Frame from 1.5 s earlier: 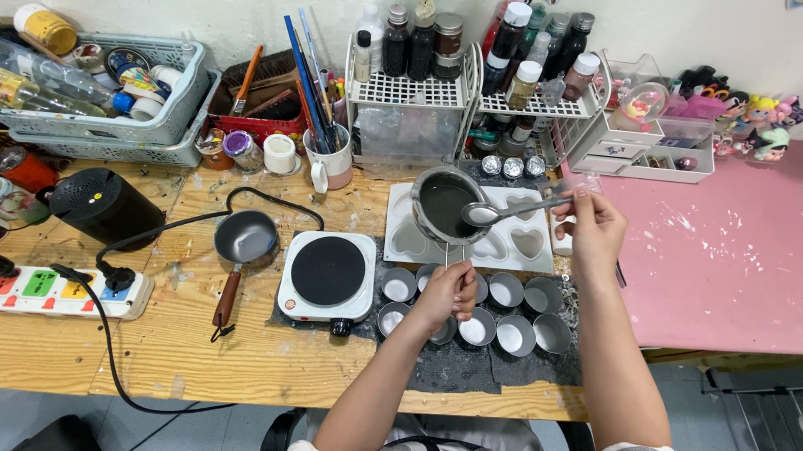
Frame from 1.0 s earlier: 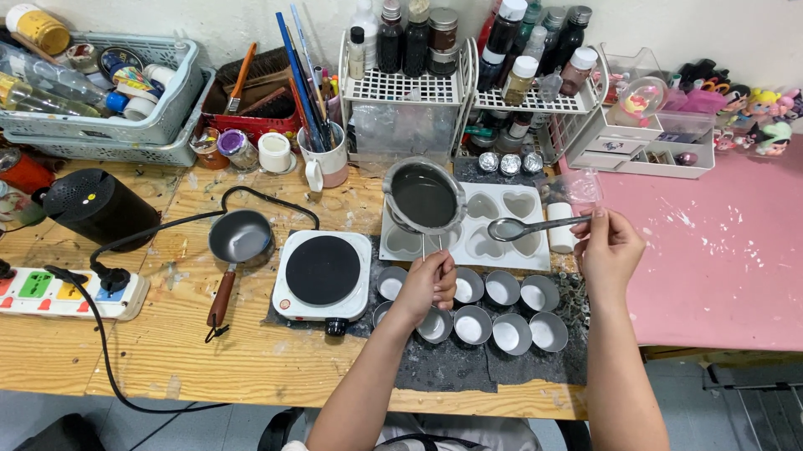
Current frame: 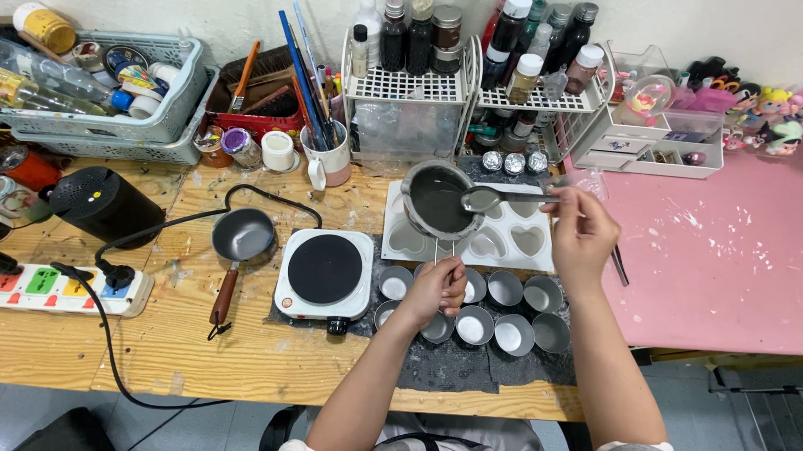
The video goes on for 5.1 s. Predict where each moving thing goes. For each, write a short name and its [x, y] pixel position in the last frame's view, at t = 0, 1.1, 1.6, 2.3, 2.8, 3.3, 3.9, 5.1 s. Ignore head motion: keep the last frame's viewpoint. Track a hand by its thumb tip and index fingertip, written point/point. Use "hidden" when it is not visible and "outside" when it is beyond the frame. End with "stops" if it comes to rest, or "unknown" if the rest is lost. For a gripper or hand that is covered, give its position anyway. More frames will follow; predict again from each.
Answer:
steel melting pot with wire handle: [443, 200] [438, 199] [423, 195] [428, 196] [440, 199] stops
metal spoon: [512, 197] [517, 207] [537, 227] [539, 217] [493, 200] [501, 209] [543, 225] [500, 191]
right hand: [564, 192]/[552, 191] [584, 186]/[566, 193] [595, 209]/[578, 213] [585, 209]/[576, 207] [541, 190]/[532, 189] [562, 184]/[545, 191] [601, 211]/[586, 216] [552, 186]/[541, 185]

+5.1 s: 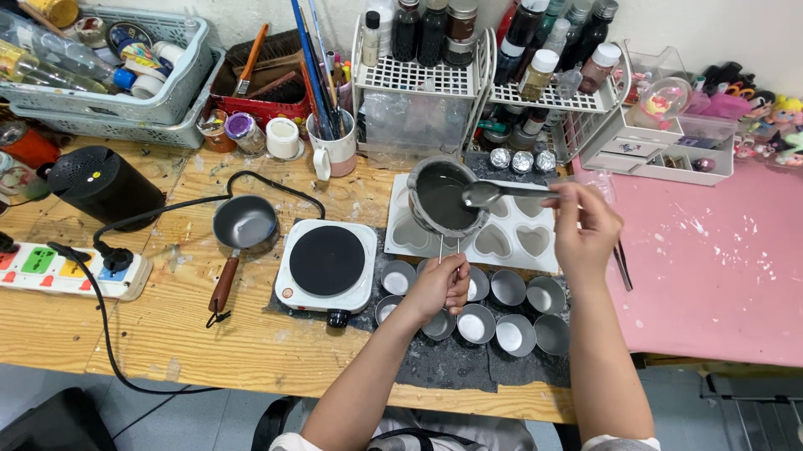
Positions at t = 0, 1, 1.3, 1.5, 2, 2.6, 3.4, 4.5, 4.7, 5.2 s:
steel melting pot with wire handle: [448, 197] [447, 196] [445, 197] [438, 195] [429, 192] [429, 192] [437, 194] [399, 217] stops
metal spoon: [512, 192] [497, 200] [509, 193] [526, 187] [544, 187] [543, 182] [485, 203] [501, 216] stops
left hand: [461, 254]/[460, 275] [463, 255]/[462, 276] [461, 255]/[461, 276] [455, 252]/[455, 273] [447, 247]/[449, 269] [448, 248]/[449, 270] [454, 253]/[454, 274] [427, 278]/[432, 300] [426, 280]/[429, 301] [429, 275]/[433, 297]
right hand: [566, 189]/[554, 188] [557, 180]/[542, 185] [574, 173]/[557, 180] [594, 170]/[578, 173] [604, 169]/[589, 174] [609, 168]/[591, 172] [521, 186]/[508, 190] [563, 197]/[547, 201] [556, 203]/[541, 207] [549, 210]/[540, 206]

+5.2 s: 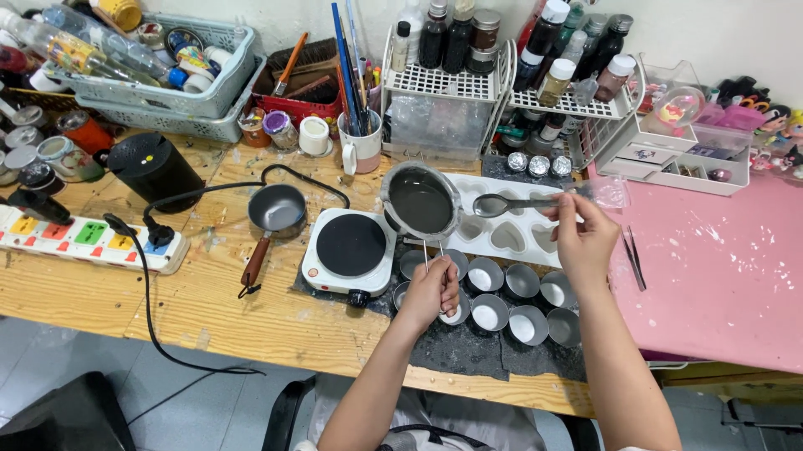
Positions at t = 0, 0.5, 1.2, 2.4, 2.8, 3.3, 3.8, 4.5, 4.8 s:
metal spoon: [521, 204] [479, 205] [500, 204] [501, 194] [469, 209] [507, 202] [519, 206] [467, 203] [468, 210]
right hand: [562, 198]/[553, 196] [519, 194]/[510, 195] [561, 182]/[546, 189] [556, 188]/[545, 188] [506, 191]/[495, 195] [568, 183]/[553, 189] [565, 194]/[554, 197] [503, 190]/[495, 191] [503, 191]/[490, 196]

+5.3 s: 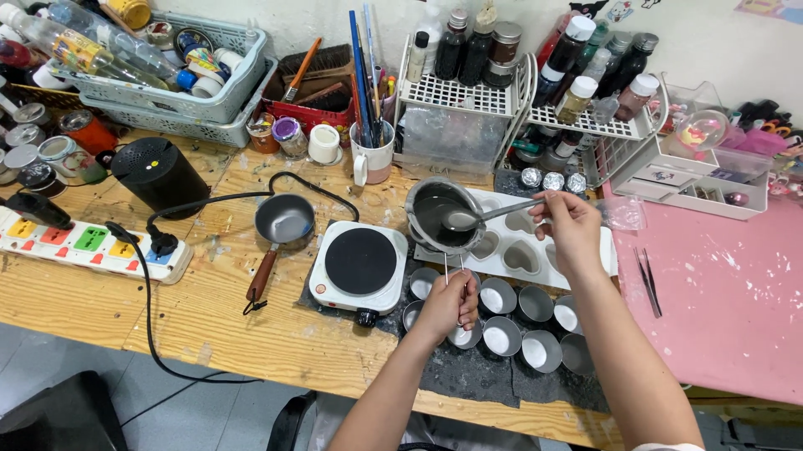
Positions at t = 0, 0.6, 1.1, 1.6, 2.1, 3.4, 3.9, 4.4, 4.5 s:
steel melting pot with wire handle: [445, 215] [440, 216] [439, 214] [442, 203] [448, 203] [425, 207] [397, 212] [381, 224] [380, 225]
metal spoon: [494, 213] [536, 197] [532, 193] [491, 202] [491, 211] [531, 198] [504, 186] [434, 215] [427, 221]
left hand: [467, 271]/[469, 292] [464, 273]/[466, 293] [463, 271]/[465, 291] [466, 259]/[467, 279] [469, 258]/[471, 278] [450, 260]/[455, 279] [429, 267]/[435, 288] [419, 275]/[427, 297] [421, 276]/[428, 297]
right hand: [551, 192]/[536, 197] [590, 181]/[574, 186] [573, 185]/[563, 185] [530, 188]/[519, 188] [544, 186]/[528, 193] [571, 193]/[562, 193] [570, 180]/[552, 179] [473, 214]/[462, 208] [457, 216]/[449, 211]

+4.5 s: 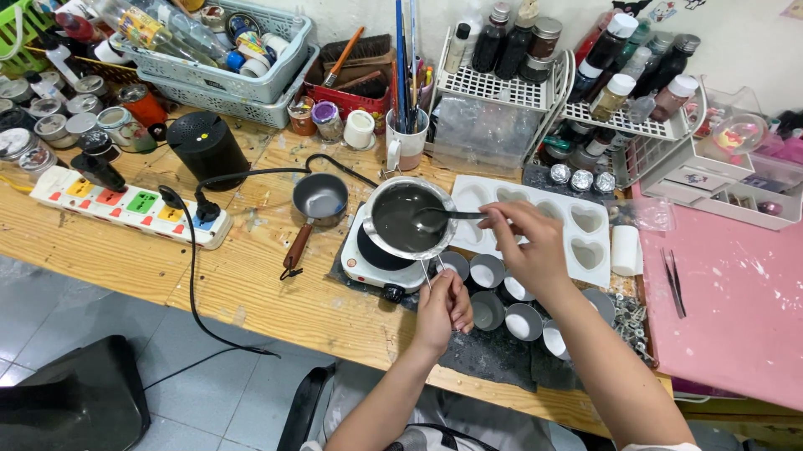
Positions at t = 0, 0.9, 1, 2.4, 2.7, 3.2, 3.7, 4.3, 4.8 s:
metal spoon: [460, 215] [480, 212] [495, 210] [465, 213] [461, 220] [475, 212] [517, 207] [511, 212] [504, 193]
right hand: [491, 212]/[483, 207] [539, 193]/[524, 195] [560, 192]/[545, 195] [506, 209]/[496, 208] [500, 201]/[487, 206] [535, 187]/[521, 192] [580, 190]/[564, 194] [542, 212]/[534, 208] [571, 189]/[557, 189]

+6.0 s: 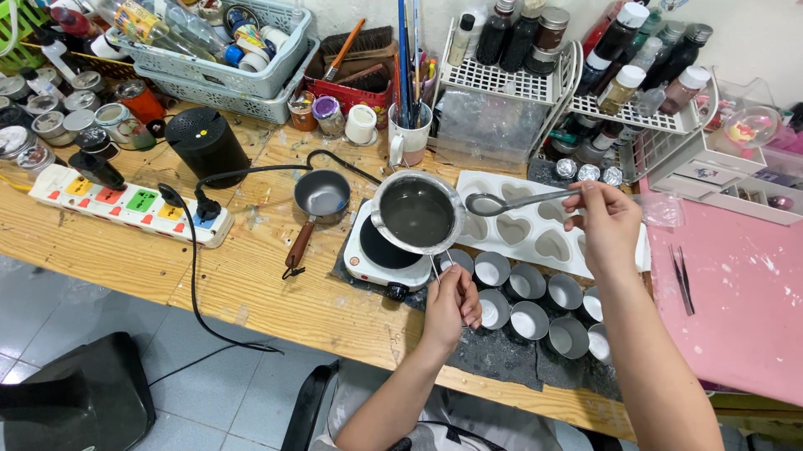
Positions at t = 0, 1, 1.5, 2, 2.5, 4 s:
steel melting pot with wire handle: [417, 212] [417, 210] [441, 184] [450, 180] [445, 182] [439, 184]
metal spoon: [521, 202] [535, 193] [512, 168] [490, 186] [503, 175] [484, 182]
left hand: [454, 266]/[464, 286] [455, 262]/[464, 281] [476, 234]/[483, 251] [483, 229]/[490, 245] [477, 230]/[486, 246] [473, 235]/[482, 250]
right hand: [590, 182]/[573, 188] [591, 187]/[577, 187] [567, 162]/[553, 161] [533, 162]/[520, 167] [558, 153]/[544, 157] [519, 162]/[508, 167]

